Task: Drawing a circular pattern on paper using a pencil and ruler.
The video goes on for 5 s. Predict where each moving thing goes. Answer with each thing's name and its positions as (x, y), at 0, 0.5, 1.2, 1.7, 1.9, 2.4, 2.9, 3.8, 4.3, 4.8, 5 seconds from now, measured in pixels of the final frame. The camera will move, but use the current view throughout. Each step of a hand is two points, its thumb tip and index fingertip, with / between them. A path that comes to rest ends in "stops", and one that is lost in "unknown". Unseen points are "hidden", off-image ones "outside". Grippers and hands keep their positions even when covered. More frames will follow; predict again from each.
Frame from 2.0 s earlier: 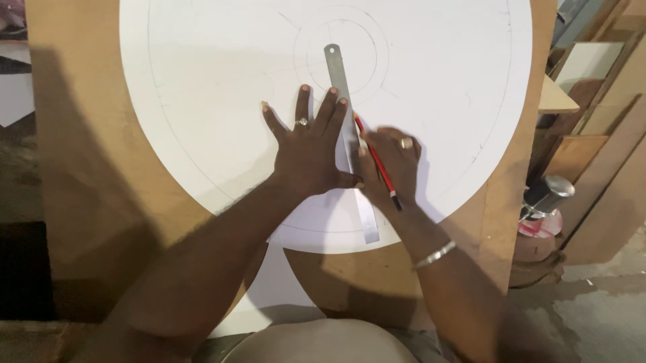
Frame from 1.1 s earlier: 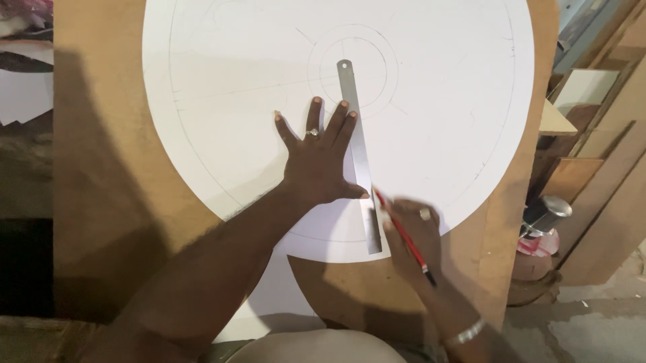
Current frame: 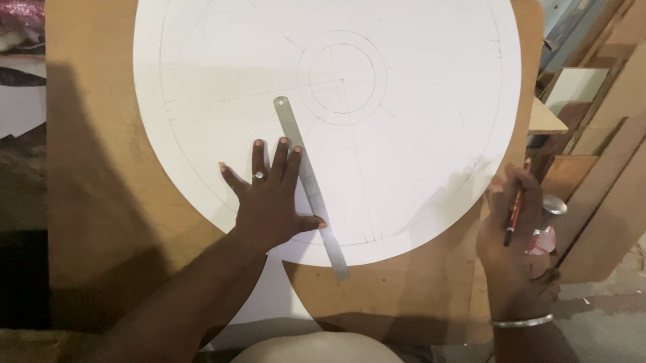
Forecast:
steel ruler: (311, 187) (311, 187) (306, 188) (307, 168) (307, 152) (306, 153) (296, 152) (323, 162) (326, 165) stops
red pencil: (517, 205) (528, 191) (459, 234) (403, 294) (375, 294) (385, 275) (396, 285) (365, 258) (362, 259) stops
large white paper circle: (342, 79) (341, 80) (343, 82) (359, 107) (350, 96) (339, 77) (335, 87) (331, 77) stops
left hand: (321, 227)/(293, 152) (322, 227)/(295, 152) (310, 231)/(298, 147) (300, 214)/(311, 126) (312, 200)/(299, 112) (315, 196)/(292, 109) (297, 197)/(292, 104) (327, 209)/(316, 119) (327, 210)/(321, 119) stops
right hand: (493, 190)/(497, 175) (502, 182)/(516, 170) (462, 236)/(450, 222) (408, 294)/(396, 280) (382, 292)/(372, 277) (380, 270)/(382, 260) (390, 275)/(386, 265) (342, 258)/(360, 231) (340, 260)/(357, 234) stops

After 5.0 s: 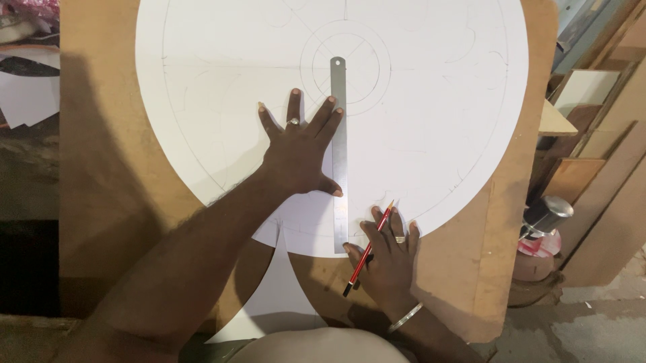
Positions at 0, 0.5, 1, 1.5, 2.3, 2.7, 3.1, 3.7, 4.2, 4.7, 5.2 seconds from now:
red pencil: (368, 249) (368, 250) (370, 248) (370, 248) (371, 246) (381, 235) (386, 181) (364, 169) (368, 209) (372, 296) (365, 252)
right hand: (347, 247)/(364, 224) (348, 247)/(363, 225) (349, 247)/(364, 223) (349, 246)/(366, 222) (349, 246)/(366, 223) (363, 225)/(372, 196) (368, 162)/(372, 158) (350, 164)/(357, 142) (355, 206)/(358, 182) (360, 293)/(362, 266) (355, 251)/(358, 227)

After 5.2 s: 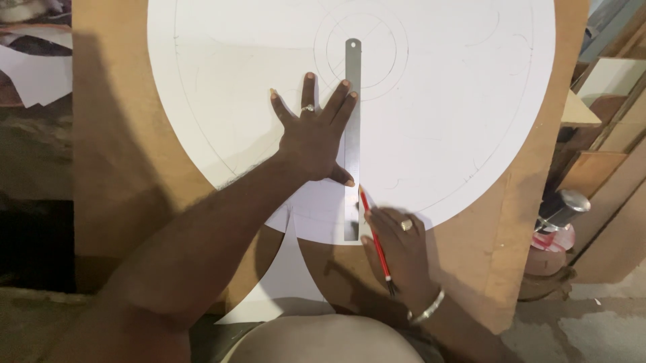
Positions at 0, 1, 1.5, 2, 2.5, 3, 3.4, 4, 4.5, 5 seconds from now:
steel ruler: (352, 139) (350, 146) (318, 147) (319, 146) (314, 145) (312, 129) (329, 111) (364, 135) stops
red pencil: (376, 240) (413, 139) (531, 169) (555, 157) (482, 236) (419, 265) (373, 229) (397, 233) (405, 227) (405, 227)
large white paper circle: (360, 49) (360, 49) (367, 55) (371, 53) (386, 71) (389, 84) (368, 36) (372, 42) stops
left hand: (350, 189)/(350, 93) (346, 190)/(349, 98) (322, 192)/(309, 103) (325, 192)/(309, 103) (306, 193)/(314, 102) (293, 178)/(321, 87) (330, 162)/(324, 63) (368, 182)/(357, 92) stops
right hand: (366, 238)/(369, 214) (402, 128)/(400, 109) (514, 154)/(530, 140) (539, 144)/(546, 128) (467, 241)/(471, 212) (416, 275)/(414, 256) (367, 240)/(371, 215) (383, 238)/(406, 213) (384, 234)/(414, 209) (384, 234)/(412, 209)

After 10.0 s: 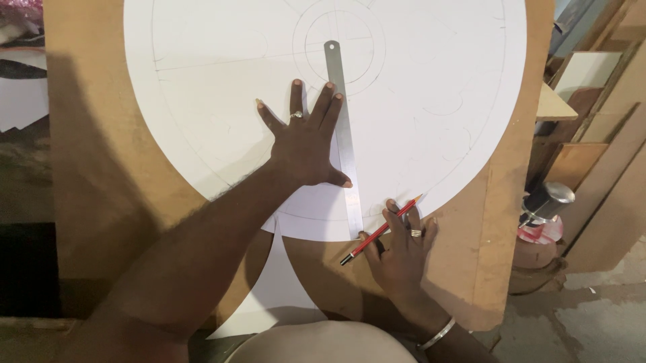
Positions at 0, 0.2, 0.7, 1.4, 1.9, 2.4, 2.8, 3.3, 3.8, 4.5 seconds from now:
steel ruler: (343, 140) (343, 140) (344, 140) (345, 142) (346, 141) (345, 142) (344, 141) (344, 141) (325, 155) (326, 156)
red pencil: (382, 230) (382, 230) (382, 230) (406, 199) (383, 89) (377, 87) (387, 148) (434, 283) (504, 210) (542, 161)
left hand: (347, 188)/(334, 97) (346, 189)/(335, 97) (346, 190)/(334, 98) (345, 192)/(336, 98) (346, 191)/(337, 98) (346, 192)/(337, 99) (345, 191)/(335, 98) (346, 191)/(335, 98) (331, 201)/(315, 112) (330, 204)/(315, 114)
right hand: (364, 237)/(389, 212) (364, 237)/(389, 211) (364, 237)/(387, 211) (388, 188)/(391, 169) (369, 82)/(366, 68) (365, 80)/(362, 65) (374, 140)/(369, 129) (417, 272)/(414, 254) (485, 198)/(492, 183) (527, 134)/(538, 133)

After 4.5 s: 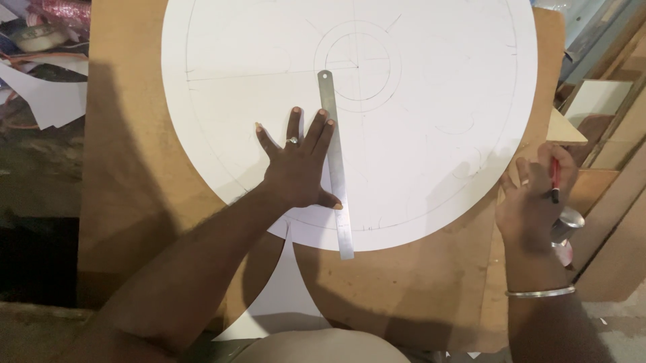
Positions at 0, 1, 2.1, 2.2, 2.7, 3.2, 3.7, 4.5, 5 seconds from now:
steel ruler: (336, 164) (329, 162) (354, 158) (354, 158) (356, 161) stops
red pencil: (555, 178) (553, 185) (427, 257) (433, 258) (433, 256) (394, 249) stops
left hand: (338, 211)/(327, 124) (324, 207)/(327, 117) (353, 206)/(348, 116) (353, 208)/(349, 118) (352, 210)/(353, 119) stops
right hand: (540, 151)/(553, 150) (557, 170)/(550, 164) (406, 258)/(419, 241) (406, 257)/(427, 242) (406, 254)/(436, 238) (366, 257)/(391, 231) stops

